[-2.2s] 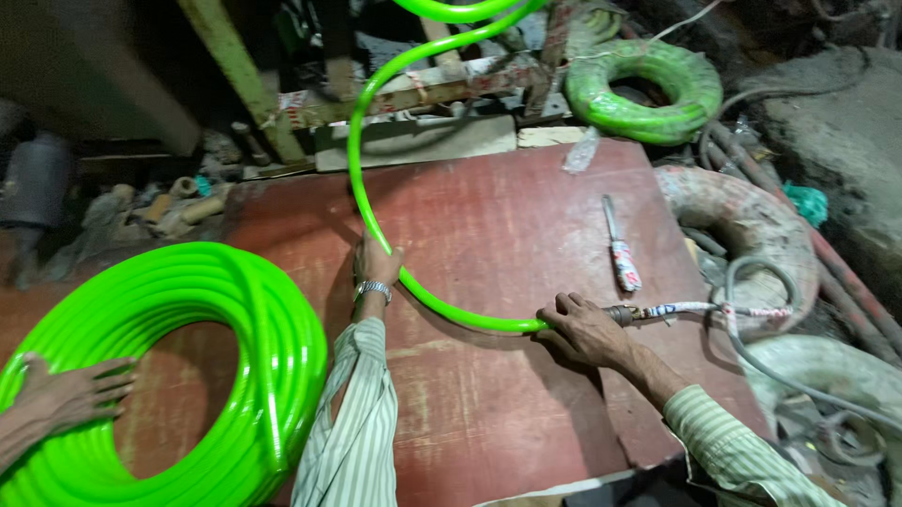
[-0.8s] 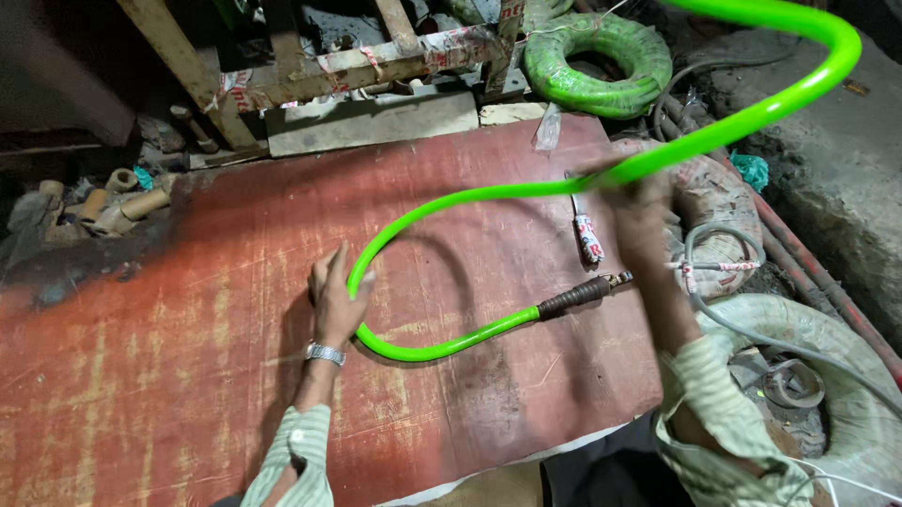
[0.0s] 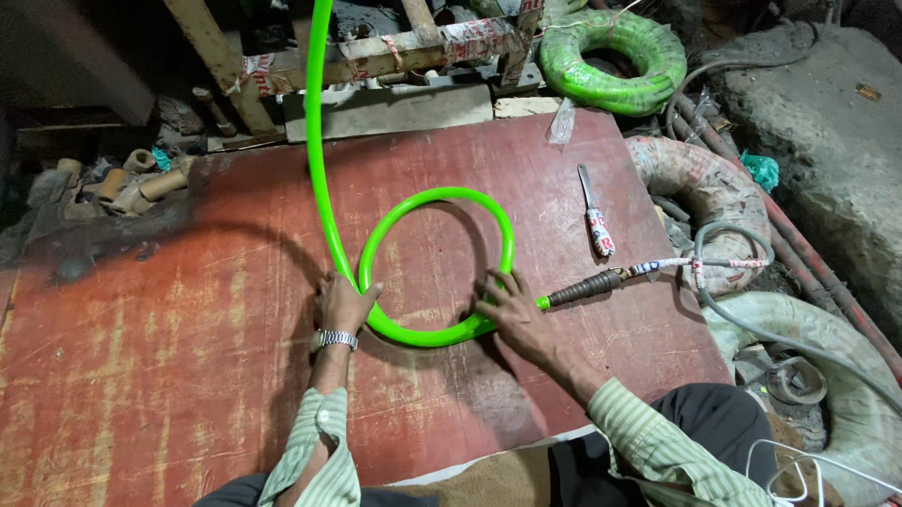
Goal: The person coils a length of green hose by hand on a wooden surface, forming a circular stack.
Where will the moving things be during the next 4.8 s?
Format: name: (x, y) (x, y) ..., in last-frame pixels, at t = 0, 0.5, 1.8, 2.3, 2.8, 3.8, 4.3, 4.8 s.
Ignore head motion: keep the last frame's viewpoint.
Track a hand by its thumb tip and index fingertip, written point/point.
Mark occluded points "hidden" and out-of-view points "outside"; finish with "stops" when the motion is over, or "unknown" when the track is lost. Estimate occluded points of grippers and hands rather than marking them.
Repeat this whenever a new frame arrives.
bright green hose: (440, 193) (438, 199) (468, 190) (469, 188) (459, 188) (461, 188) (459, 187) (453, 184)
left hand: (382, 287)/(336, 279) (379, 283)/(349, 277) (403, 276)/(385, 271) (404, 273)/(384, 275) (401, 287)/(376, 282) (364, 260)/(350, 223) (387, 276)/(404, 243) (367, 260)/(363, 263)
right hand: (497, 324)/(477, 310) (503, 330)/(486, 315) (503, 325)/(502, 310) (502, 321)/(496, 302) (500, 324)/(492, 302) (490, 328)/(485, 303) (655, 243)/(624, 186) (678, 146)/(692, 115)

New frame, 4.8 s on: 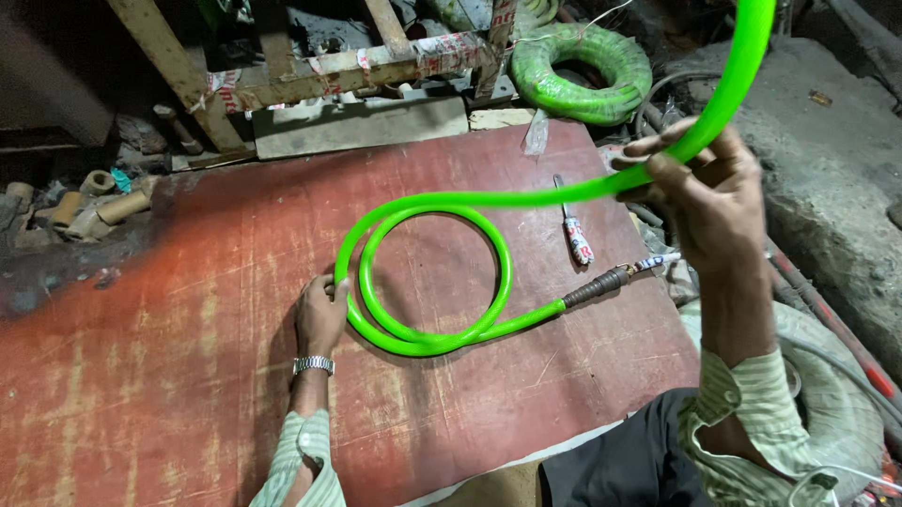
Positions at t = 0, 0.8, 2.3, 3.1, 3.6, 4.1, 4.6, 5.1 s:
bright green hose: (431, 204) (430, 197) (442, 199) (439, 193) (442, 186) stops
left hand: (345, 282)/(341, 284) (378, 289)/(351, 261) (390, 292)/(386, 275) (392, 291)/(383, 276) (394, 288)/(385, 266) (394, 291)/(386, 273) (382, 288)/(372, 266) (381, 283)/(369, 264)
right hand: (654, 168)/(666, 138) (564, 230)/(548, 211) (510, 317)/(511, 291) (515, 317)/(515, 282) (510, 312)/(495, 283) stops

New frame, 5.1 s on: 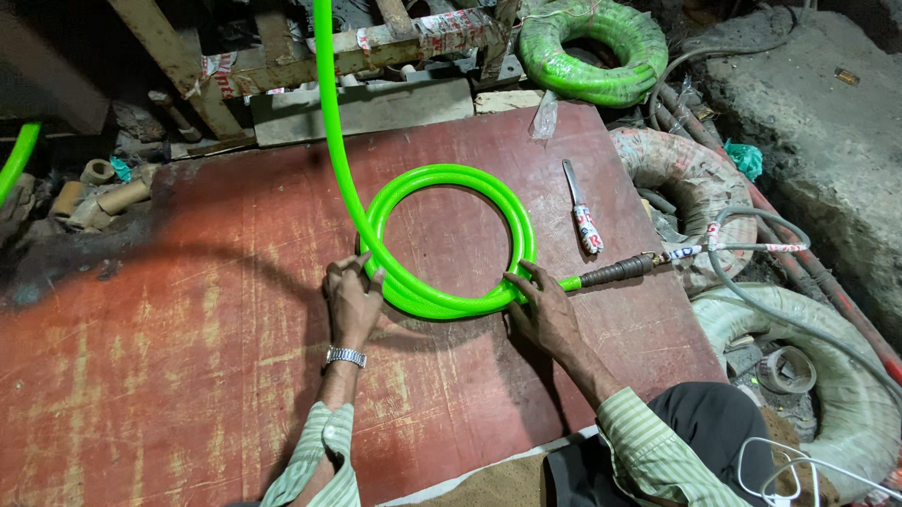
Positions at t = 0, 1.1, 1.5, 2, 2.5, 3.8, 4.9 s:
left hand: (382, 273)/(369, 254) (354, 257)/(342, 250) (359, 271)/(346, 264) (369, 277)/(329, 255) (368, 278)/(331, 259) (364, 285)/(337, 259) (364, 273)/(342, 256)
right hand: (510, 306)/(504, 275) (511, 284)/(528, 260) (508, 290)/(527, 257) (509, 296)/(521, 261) (507, 295)/(520, 259) (503, 299)/(519, 262) (518, 281)/(521, 257)

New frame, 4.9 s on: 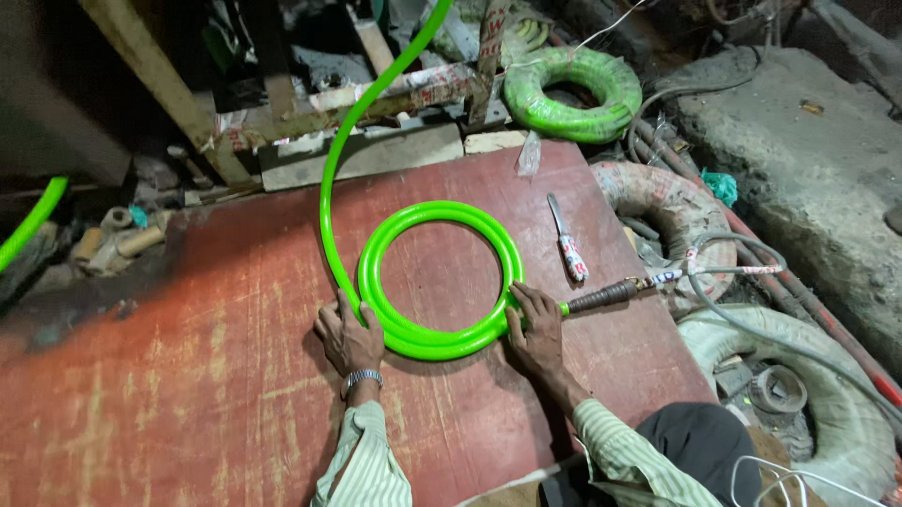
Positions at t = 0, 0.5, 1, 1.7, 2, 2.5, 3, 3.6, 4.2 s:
right hand: (506, 310)/(508, 287) outside outside outside outside (482, 95)/(485, 92) (523, 163)/(521, 148) (584, 179)/(585, 164) (604, 205)/(613, 197)

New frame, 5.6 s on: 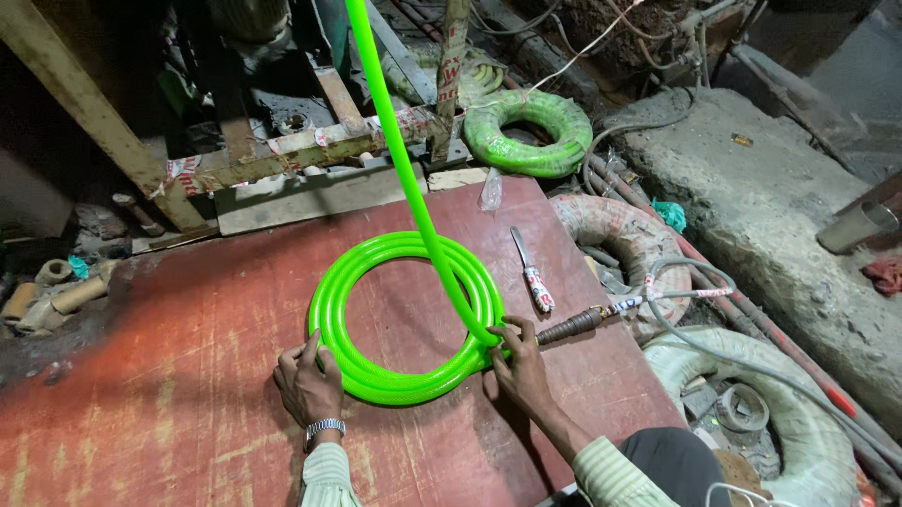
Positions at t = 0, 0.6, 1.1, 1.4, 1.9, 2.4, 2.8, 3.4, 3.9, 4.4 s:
left hand: (321, 353)/(317, 333) (326, 349)/(316, 331) (323, 348)/(315, 332) (324, 348)/(307, 335) (342, 290)/(330, 279) (315, 367)/(325, 355) (318, 359)/(326, 348) (321, 364)/(325, 362) (324, 371)/(320, 361) (319, 375)/(302, 369)
right hand: (496, 349)/(489, 329) (491, 360)/(486, 337) (488, 361)/(484, 340) (489, 362)/(485, 340) (489, 367)/(484, 343) (491, 368)/(485, 343) (492, 373)/(485, 344) (496, 367)/(485, 354) (474, 390)/(472, 380) (459, 398)/(457, 384)

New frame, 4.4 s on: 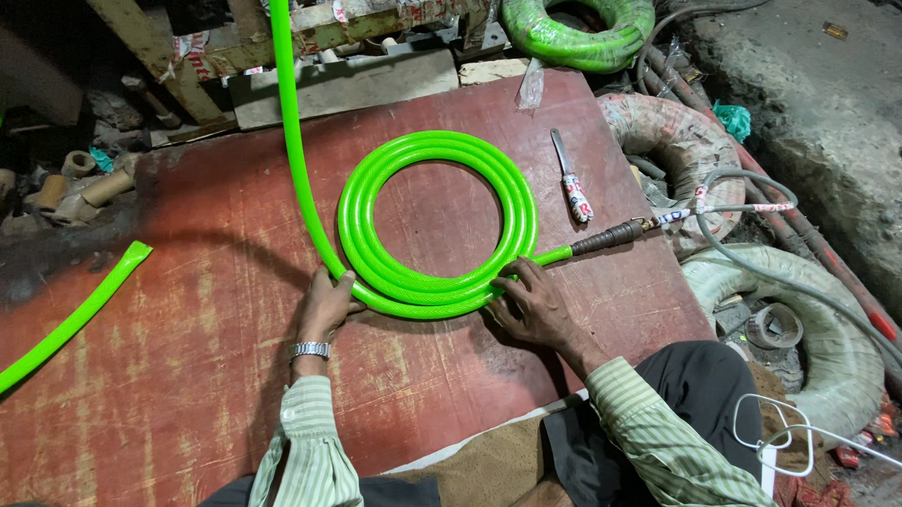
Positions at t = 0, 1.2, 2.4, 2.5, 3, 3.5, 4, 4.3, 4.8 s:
bright green hose: (437, 145) (427, 146) (428, 146) (429, 146) (427, 147) (411, 151) stops
left hand: (351, 273)/(333, 268) (377, 272)/(391, 232) (356, 265)/(361, 219) (353, 264)/(355, 218) (351, 264)/(354, 220) (340, 268)/(335, 235) (346, 264)/(337, 255) (339, 267)/(331, 257) (342, 257)/(330, 244)
right hand: (492, 299)/(490, 285) (455, 253)/(448, 238) (619, 11)/(607, 18) (608, 24)/(606, 20) (602, 45)/(601, 29) outside outside outside outside

